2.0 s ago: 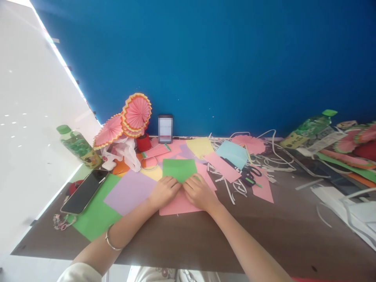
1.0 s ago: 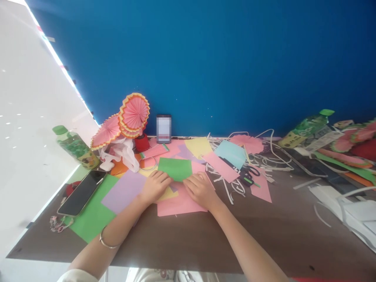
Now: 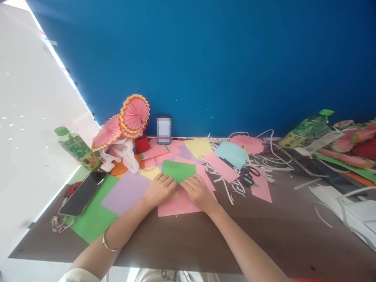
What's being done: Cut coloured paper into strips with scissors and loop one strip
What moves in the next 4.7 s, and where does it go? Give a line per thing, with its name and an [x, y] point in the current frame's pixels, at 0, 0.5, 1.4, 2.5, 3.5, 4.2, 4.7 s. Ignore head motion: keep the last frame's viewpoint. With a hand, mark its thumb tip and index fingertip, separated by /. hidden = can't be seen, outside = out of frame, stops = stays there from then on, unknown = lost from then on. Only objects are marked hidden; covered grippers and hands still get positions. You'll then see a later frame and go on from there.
green paper sheet: [179, 172] [178, 171] [184, 169] [178, 168] [178, 168] [184, 177] [183, 182]
left hand: [172, 185]/[172, 188] [171, 185]/[169, 187] [167, 181]/[168, 182] [168, 184]/[171, 180] [168, 185]/[172, 182] [172, 190]/[178, 182] [170, 176]/[164, 162]
right hand: [188, 184]/[182, 186] [192, 181]/[185, 183] [201, 178]/[190, 178] [189, 182]/[184, 181] [188, 183]/[183, 183] [206, 171]/[201, 168] [201, 170]/[201, 167]

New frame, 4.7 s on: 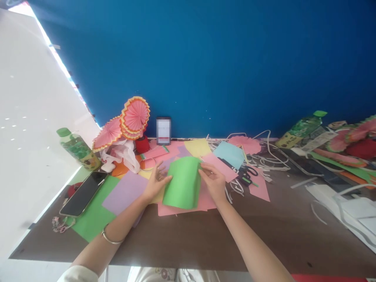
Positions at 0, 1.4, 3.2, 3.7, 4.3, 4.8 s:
green paper sheet: [183, 182] [172, 172] [168, 169] [169, 173] [167, 167] [162, 162]
black-handled scissors: [242, 169] [242, 169] [253, 165] [270, 172] [249, 178] [198, 177]
small pink paper rectangle: [220, 166] [222, 161] [229, 163] stops
left hand: [170, 176]/[164, 162] [158, 170]/[159, 165] [154, 169]/[155, 163] [160, 172]/[160, 165] [160, 171]/[160, 165] [155, 167]/[152, 161]
right hand: [201, 170]/[201, 167] [228, 167]/[227, 164] [254, 169]/[255, 170] [270, 175]/[279, 173] [244, 180]/[253, 190] [195, 178]/[205, 183]

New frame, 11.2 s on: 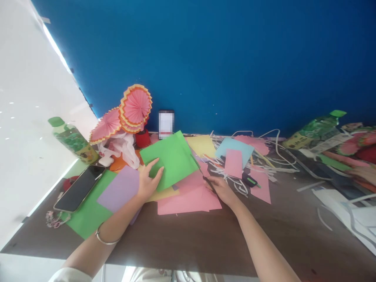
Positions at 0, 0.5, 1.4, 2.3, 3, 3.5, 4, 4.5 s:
green paper sheet: [169, 160] [170, 161] [173, 164] [176, 166] [177, 167] [178, 168] [179, 170] [185, 179]
left hand: [162, 168]/[158, 159] [162, 169]/[160, 160] [165, 172]/[162, 162] [167, 174]/[165, 164] [168, 174]/[166, 165] [169, 176]/[167, 166] [170, 177]/[169, 167] [174, 183]/[175, 173]

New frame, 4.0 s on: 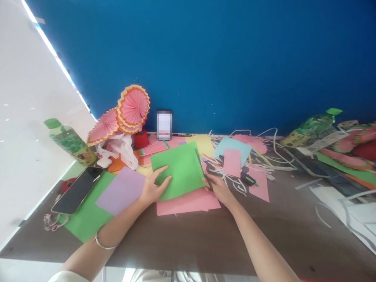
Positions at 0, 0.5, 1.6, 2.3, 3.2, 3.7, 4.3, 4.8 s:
green paper sheet: [177, 170] [183, 179] [183, 180] [182, 178] [162, 159] [162, 159] [167, 162] [167, 162]
left hand: [169, 177]/[168, 167] [173, 183]/[173, 173] [173, 183]/[173, 173] [172, 182]/[172, 171] [156, 165]/[152, 158] [156, 166]/[152, 159] [160, 169]/[157, 161] [160, 169]/[157, 161]
right hand: [202, 177]/[208, 185] [207, 175]/[208, 185] [206, 174]/[208, 183] [206, 173]/[210, 182] [201, 180]/[209, 192] [203, 181]/[210, 193] [202, 180]/[206, 193] [203, 180]/[206, 193]

